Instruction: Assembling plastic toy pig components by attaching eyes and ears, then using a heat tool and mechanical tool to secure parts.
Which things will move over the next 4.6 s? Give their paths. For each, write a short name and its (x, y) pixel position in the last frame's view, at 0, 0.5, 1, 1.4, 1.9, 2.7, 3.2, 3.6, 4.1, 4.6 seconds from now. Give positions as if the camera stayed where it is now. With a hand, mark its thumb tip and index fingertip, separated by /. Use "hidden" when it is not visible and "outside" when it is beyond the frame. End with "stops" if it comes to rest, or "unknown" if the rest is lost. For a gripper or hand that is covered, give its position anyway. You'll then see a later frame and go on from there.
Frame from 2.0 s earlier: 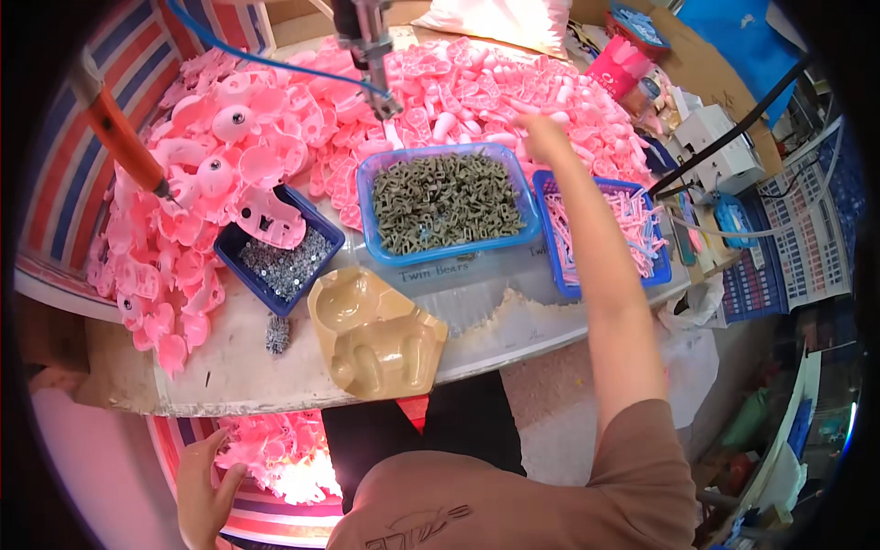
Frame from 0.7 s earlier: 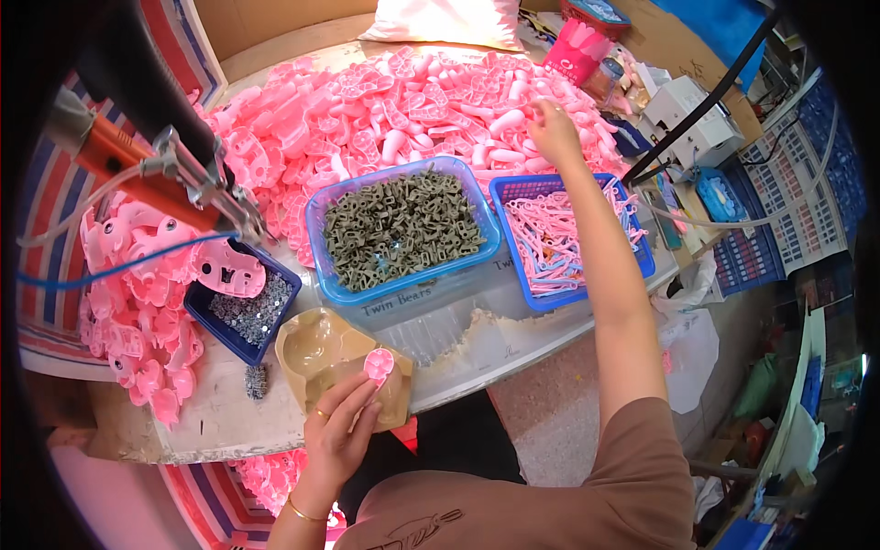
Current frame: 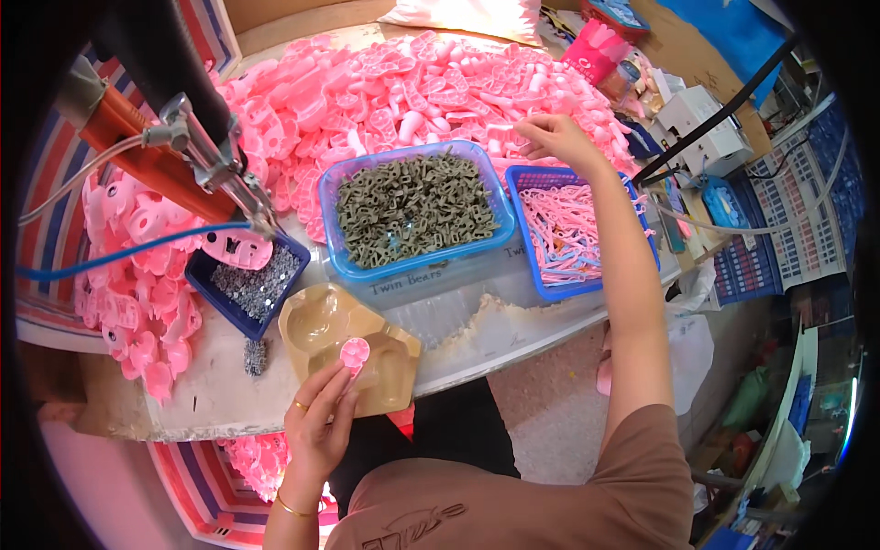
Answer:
pink toy leg: (353, 356) (353, 365) (343, 369) (382, 373) (392, 391) stops
pink toy leg: hidden hidden hidden (415, 241) (350, 386) (345, 390) (346, 400) stops
pink toy body shell: hidden hidden hidden hidden hidden (158, 216) (288, 356) (341, 354) (354, 352) (356, 352)
left hand: (350, 396)/(348, 371) (347, 401)/(347, 380) (355, 412)/(349, 388) (395, 414)/(393, 390) (383, 434)/(382, 421) (133, 247)/(140, 240) (247, 360)/(232, 328) (359, 399)/(323, 343) (367, 386)/(350, 335) (373, 384)/(351, 335)
right hand: (516, 121)/(515, 134) (452, 92)/(449, 83) (465, 73)/(469, 69) (427, 220)/(410, 207) (355, 371)/(340, 352) (362, 373)/(355, 362) (355, 377)/(320, 353) (399, 390)/(375, 357) (406, 378)/(388, 334) (410, 273)/(408, 244)

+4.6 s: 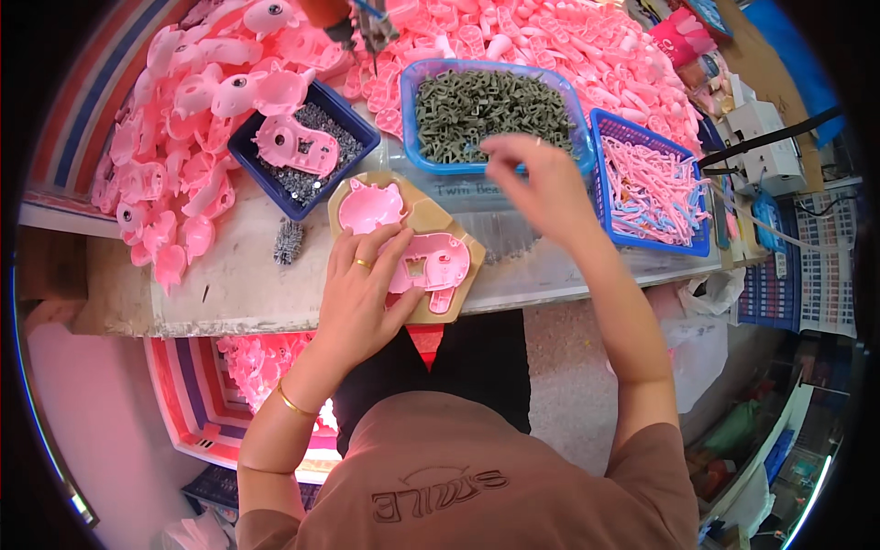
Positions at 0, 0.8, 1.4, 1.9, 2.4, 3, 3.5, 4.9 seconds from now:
small olive plastic connector: hidden (446, 200) (486, 256) (435, 254) (442, 263) (417, 249) (395, 255) hidden
thin pink link rod: hidden hidden hidden (457, 254) (462, 260) (434, 258) (406, 262) hidden
left hand: (417, 291)/(408, 231) (450, 245)/(436, 200) (468, 256)/(466, 247) (421, 236)/(425, 242) (428, 246)/(429, 252) (376, 234)/(387, 238) (369, 271)/(368, 253) (386, 277)/(381, 251)
right hand: (484, 179)/(486, 151) (475, 192)/(463, 186) (619, 155)/(625, 151) (485, 261)/(479, 248) (474, 271)/(472, 258) (431, 271)/(422, 248) (407, 266)/(408, 254) (280, 118)/(295, 35)

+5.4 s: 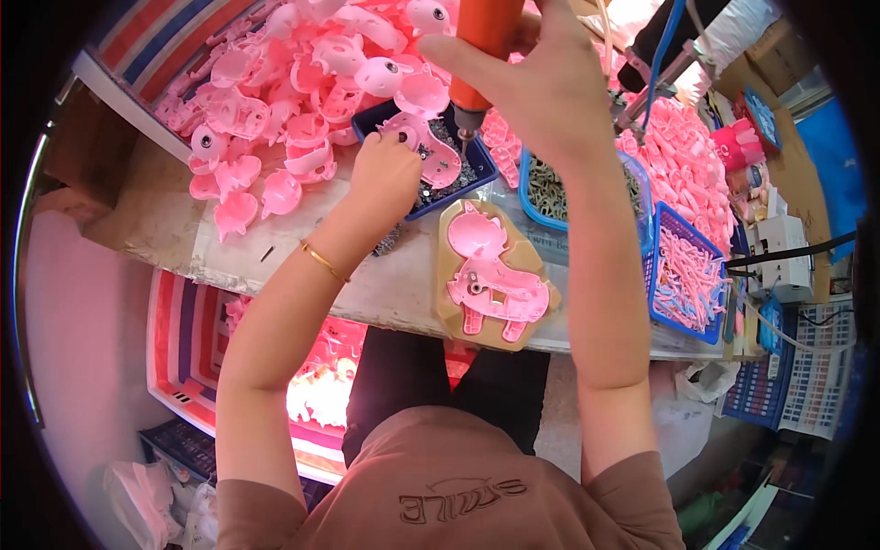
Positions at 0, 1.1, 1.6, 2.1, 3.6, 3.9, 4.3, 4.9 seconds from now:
orange electric screwdriver: (484, 44) (586, 146) (618, 204) (620, 214) hidden (414, 12) stops
black pneumatic screwdriver with blue hose: (663, 52) (663, 52) (663, 52) hidden (612, 152) (612, 174) (605, 177) (608, 166)
pink toy body shell: (490, 275) (490, 275) (505, 284) stops
left hand: (405, 182)/(404, 178) (495, 288)/(489, 275) (504, 309)/(511, 288) (501, 316)/(501, 296) (463, 323)/(481, 297) stops
right hand: (440, 20)/outside (503, 195)/(506, 169) (542, 245)/(550, 216) (548, 243)/(555, 234) (626, 85)/outside (589, 144)/(594, 44) (577, 155)/(588, 67) (570, 173)/(593, 128)

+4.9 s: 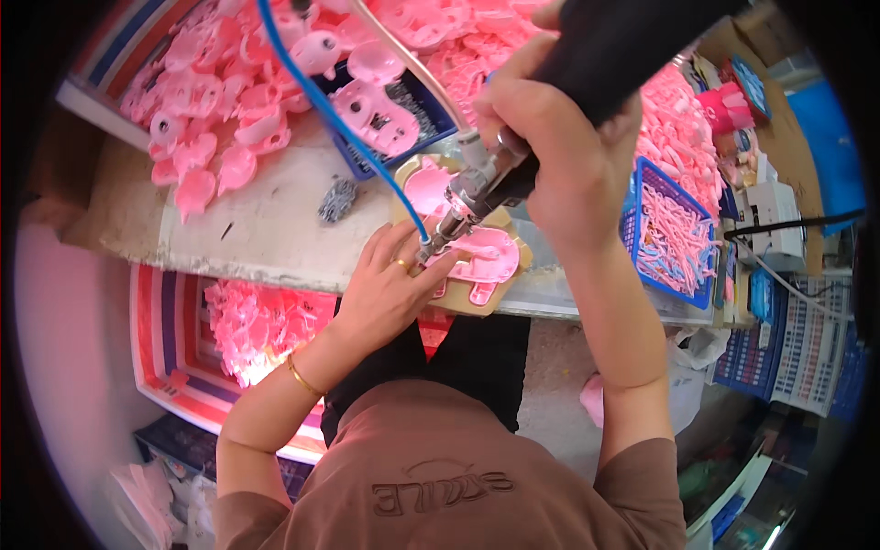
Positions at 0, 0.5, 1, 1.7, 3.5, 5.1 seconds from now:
black pneumatic screwdriver with blue hose: (564, 96) (556, 10) stops
pink toy leg: (481, 293) (413, 346) hidden hidden hidden hidden
pink toy leg: (439, 287) (337, 338) hidden hidden hidden hidden
pink toy body shell: (467, 245) (391, 273) hidden hidden hidden hidden
pink toy body shell: (374, 110) (374, 110) (374, 110) (374, 110) (420, 123) (454, 240)
pink toy leg: hidden hidden (615, 123) (444, 269) (483, 291) (483, 291)
left hand: (430, 286)/(448, 258) (339, 321)/(345, 306) (295, 327)/(301, 272) (434, 287)/(446, 255) (370, 264)/(378, 256) (453, 279)/(461, 218)
right hand: (510, 100)/(537, 49) (675, 43)/(660, 49) (615, 118)/(611, 106) (629, 109)/(629, 104) (462, 143)/(459, 130) (542, 149)/(544, 135)

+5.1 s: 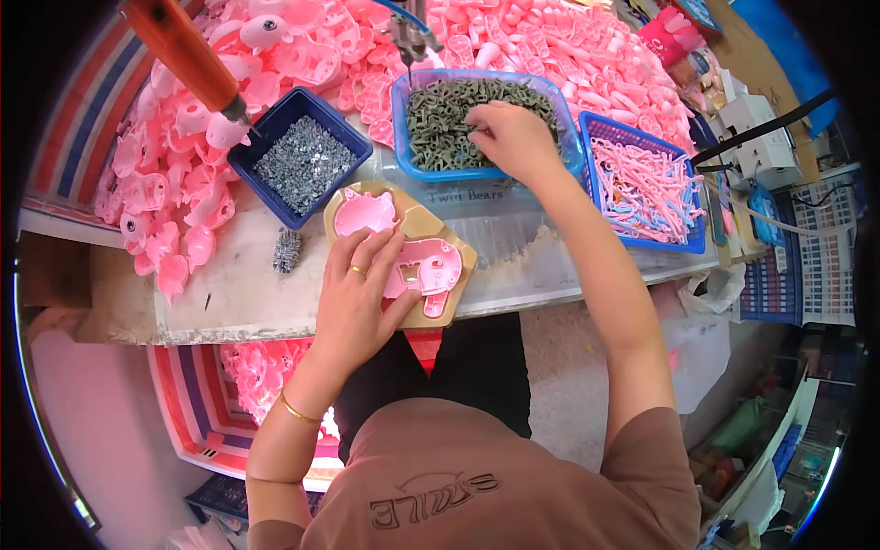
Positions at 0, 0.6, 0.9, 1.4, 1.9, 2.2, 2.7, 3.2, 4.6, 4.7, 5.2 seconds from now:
small olive plastic connector: (470, 129) (456, 177) (447, 205) (431, 260) (429, 257) (426, 258) (423, 268) (385, 260) hidden hidden hidden
thin pink link rod: hidden hidden hidden (624, 181) (512, 222) (443, 263) (438, 267) (396, 267) hidden hidden hidden
left hand: (411, 293)/(399, 234) (434, 270)/(424, 210) (444, 278)/(446, 256) (433, 271)/(435, 257) (414, 240)/(429, 241) (415, 239)/(436, 242) (411, 248)/(431, 244) (332, 239)/(345, 228) (382, 300)/(384, 274) stops
right hand: (474, 137)/(473, 122) (480, 210)/(472, 199) (544, 213)/(541, 199) (607, 194)/(614, 179) (532, 235)/(527, 229) (462, 275)/(458, 263) (452, 277)/(442, 258) (403, 272)/(395, 254) (436, 274)/(439, 259) (438, 275)/(442, 263) (440, 268)/(449, 263)

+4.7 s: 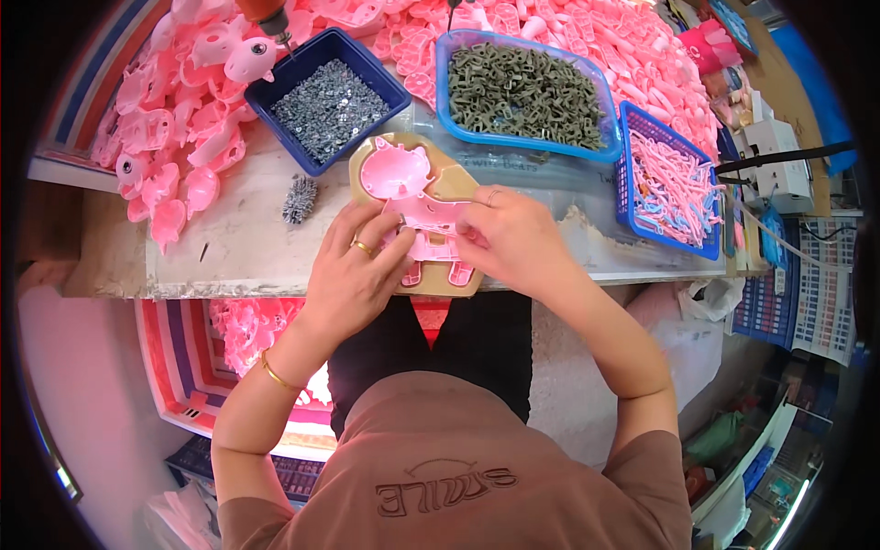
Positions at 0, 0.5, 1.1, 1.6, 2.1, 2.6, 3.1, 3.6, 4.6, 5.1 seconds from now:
orange electric screwdriver: (264, 12) (264, 12) outside outside (430, 5) (495, 27) (544, 96) (554, 106) (576, 103) (557, 98)
pink toy body shell: (424, 210) (424, 211) (428, 220) (428, 220) (428, 220) (428, 220) (441, 217) (440, 217) (433, 219) (441, 220)
left hand: (401, 262)/(409, 234) (399, 260)/(409, 231) (318, 137)/(310, 137) (338, 126)/(334, 130) (424, 200)/(412, 187) (447, 235)/(434, 217) (449, 257)/(453, 232) (449, 259)/(450, 235) (467, 255)/(465, 241) (455, 253)/(456, 218)

